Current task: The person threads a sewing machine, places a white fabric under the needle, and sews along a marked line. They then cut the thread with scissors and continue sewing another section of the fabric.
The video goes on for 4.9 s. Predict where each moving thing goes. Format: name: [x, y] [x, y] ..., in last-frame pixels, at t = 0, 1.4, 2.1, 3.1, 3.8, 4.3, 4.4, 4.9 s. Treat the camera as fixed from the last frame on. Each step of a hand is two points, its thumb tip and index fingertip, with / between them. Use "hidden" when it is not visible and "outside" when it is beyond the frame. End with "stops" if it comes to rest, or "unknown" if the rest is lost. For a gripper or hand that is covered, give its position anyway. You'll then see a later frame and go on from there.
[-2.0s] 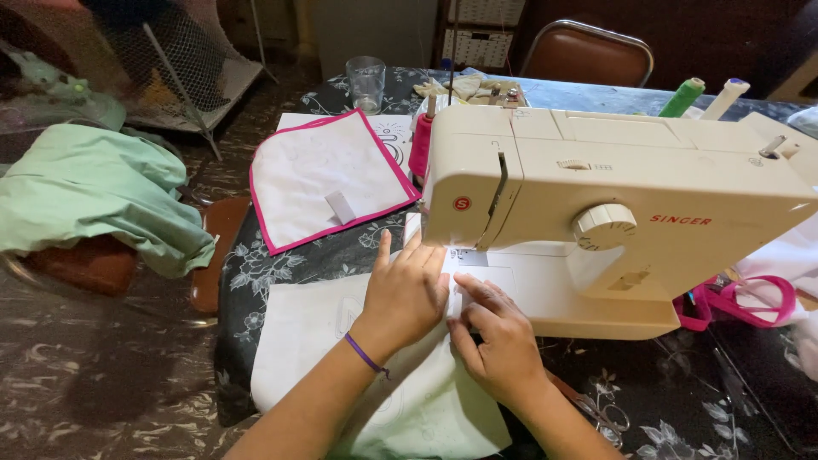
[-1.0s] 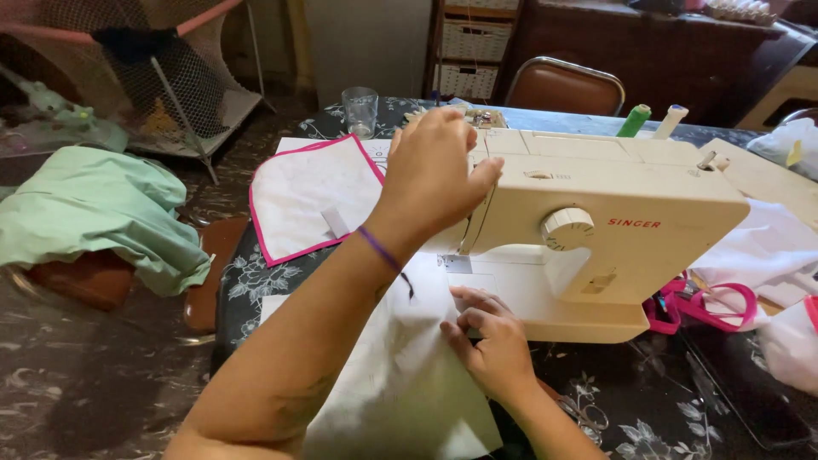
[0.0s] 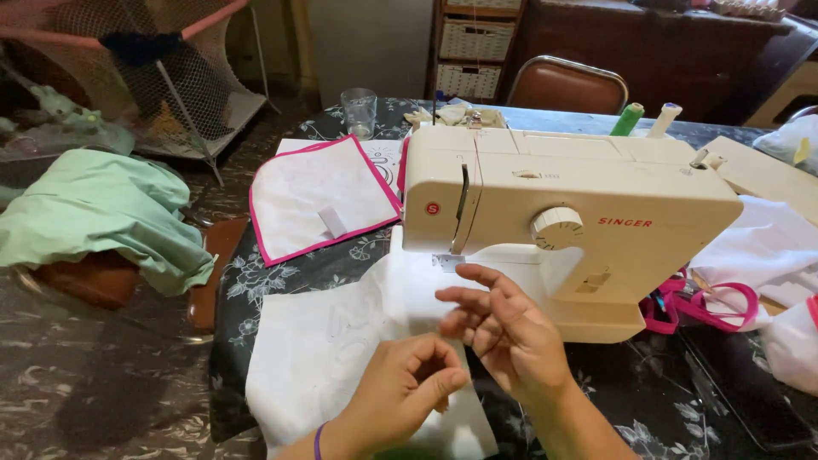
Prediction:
thin pink thread strand: [458, 351] [422, 260] [464, 132] [441, 186] [437, 273] [413, 247] [418, 262] [437, 294]
left hand: [466, 371]/[450, 383] [419, 256]/[418, 269] [439, 138]/[464, 123] [411, 205]/[442, 182] [407, 281]/[413, 276] [398, 247]/[406, 241] [403, 260]/[411, 254] [416, 319]/[416, 323]
right hand: [496, 291]/[463, 276] [757, 202]/[722, 209] [716, 242]/[731, 215] [724, 260]/[747, 227] [473, 267]/[475, 266] [494, 261]/[494, 271] [494, 259]/[495, 273] [442, 267]/[442, 269]

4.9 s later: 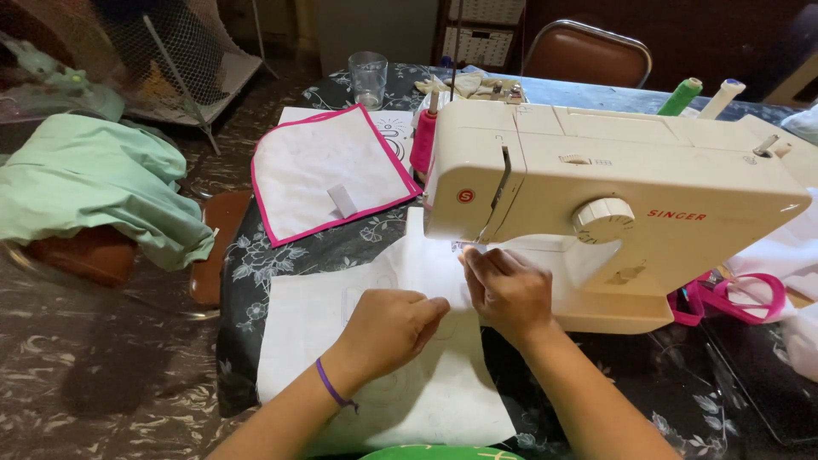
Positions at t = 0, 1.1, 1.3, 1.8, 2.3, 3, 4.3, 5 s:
metal scissors: [550, 372] [550, 372] [550, 372] [550, 372] [550, 372] [550, 372] [583, 416] outside
thin pink thread strand: [456, 281] [462, 393] [462, 397] [464, 422] [456, 406] [469, 347] outside [436, 398]
left hand: [439, 311]/[438, 315] [450, 422]/[461, 428] [448, 431]/[461, 435] [435, 444]/[439, 450] [451, 379]/[455, 337] [469, 388]/[473, 335] outside [429, 407]/[432, 401]

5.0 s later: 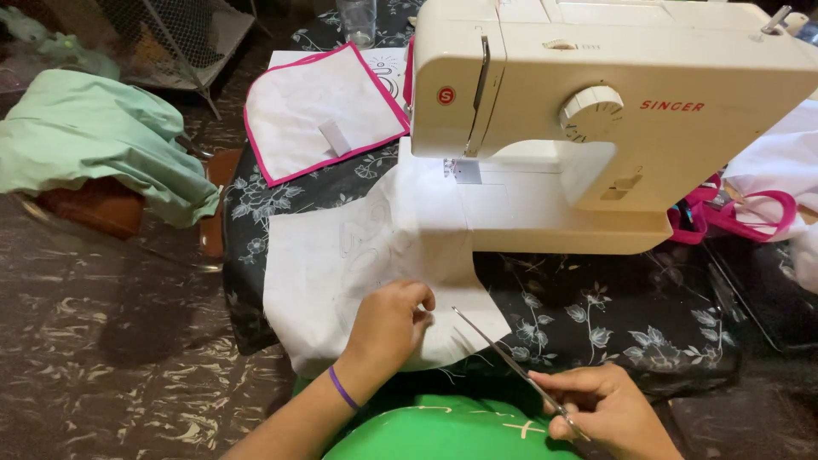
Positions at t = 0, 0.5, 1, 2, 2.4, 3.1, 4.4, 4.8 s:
white fabric with a traced design: [371, 271] [371, 271] [371, 271] [371, 271] [377, 258] [389, 256] [393, 267] [390, 266]
metal scissors: [521, 373] [503, 364] [502, 377] [583, 304] stops
thin pink thread strand: [432, 310] [437, 316] [431, 321] [410, 238] [418, 201] [440, 165] stops
left hand: [426, 320]/[427, 313] [436, 343]/[436, 313] [445, 349]/[452, 302] [428, 314]/[414, 293] [356, 162]/[365, 149] [432, 165]/[423, 155] [424, 160]/[427, 158] [424, 159]/[429, 157]
right hand: [545, 429]/[530, 377] [534, 413]/[511, 373] [551, 416]/[514, 384] [430, 263]/[403, 220] [429, 206]/[426, 206] [448, 159]/[461, 179] [468, 165]/[469, 192] [465, 160]/[467, 189]

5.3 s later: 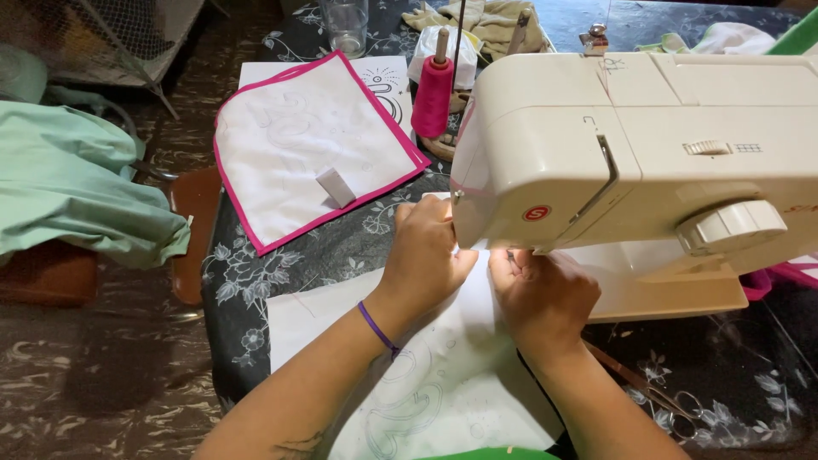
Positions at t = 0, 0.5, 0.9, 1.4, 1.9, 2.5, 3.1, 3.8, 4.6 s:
thin pink thread strand: [486, 252] [487, 252] [484, 250] [437, 193] [391, 204] [409, 210] [417, 205] [400, 217] [480, 273]
left hand: [461, 241]/[469, 241] [470, 235]/[472, 230] [469, 233]/[473, 230] [425, 191]/[431, 185] [356, 168]/[354, 165] [382, 193]/[384, 185] [381, 194]/[383, 184] [359, 185]/[357, 181] [470, 287]/[472, 274]
right hand: [518, 242]/[522, 283] [520, 245]/[521, 280] [514, 243]/[519, 275] [493, 275]/[496, 279] [499, 287]/[505, 282] [506, 249]/[503, 237] [508, 237]/[507, 246] [503, 250]/[515, 237] [502, 270]/[503, 270]

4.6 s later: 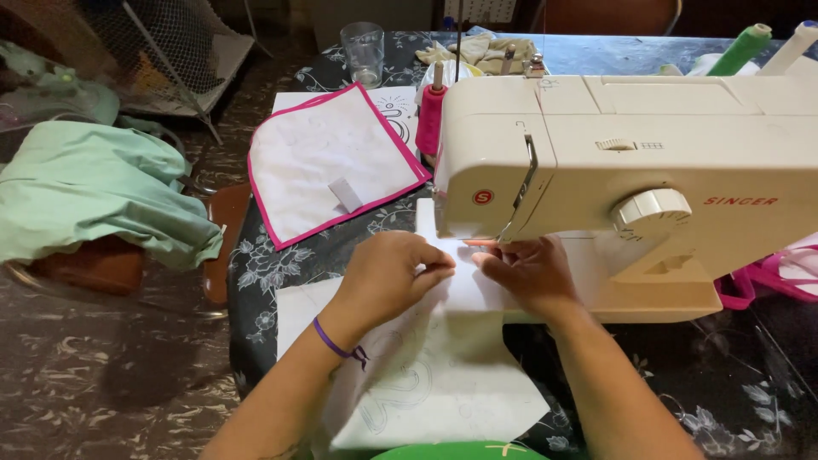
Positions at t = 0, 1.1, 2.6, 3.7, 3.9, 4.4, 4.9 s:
white fabric with a traced design: [415, 351] [434, 346] [414, 363] [411, 364] [411, 364] [415, 357] [413, 350]
left hand: [444, 266]/[448, 257] [445, 179]/[445, 189] [480, 286]/[460, 244] [475, 302]/[470, 265] [473, 299]/[467, 261] [466, 277]/[454, 271] [464, 260]/[458, 263]
right hand: [479, 260]/[483, 261] [476, 258]/[495, 272] [524, 231]/[527, 242] [533, 241]/[537, 250] stops

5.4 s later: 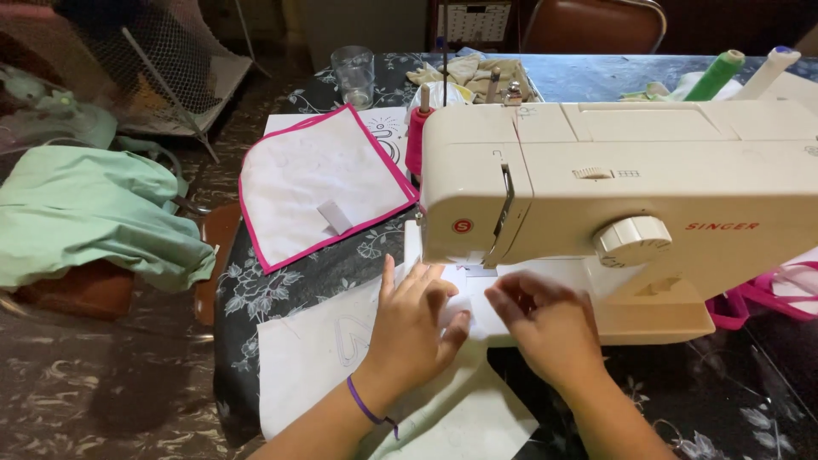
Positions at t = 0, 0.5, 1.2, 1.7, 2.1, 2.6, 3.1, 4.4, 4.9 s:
white fabric with a traced design: [390, 371] [372, 353] stops
left hand: [461, 314]/[450, 300] [462, 315]/[457, 306] [468, 318]/[457, 297] [437, 297]/[448, 283] [439, 298]/[448, 286] [446, 303]/[453, 291] [451, 303]/[455, 296] stops
right hand: [492, 291]/[499, 296] [495, 274]/[529, 294] [513, 273]/[530, 282] [508, 277]/[526, 292] [466, 301]/[493, 307] [472, 310]/[464, 287] [473, 315]/[460, 286] [470, 309]/[461, 286] [471, 310]/[477, 311]

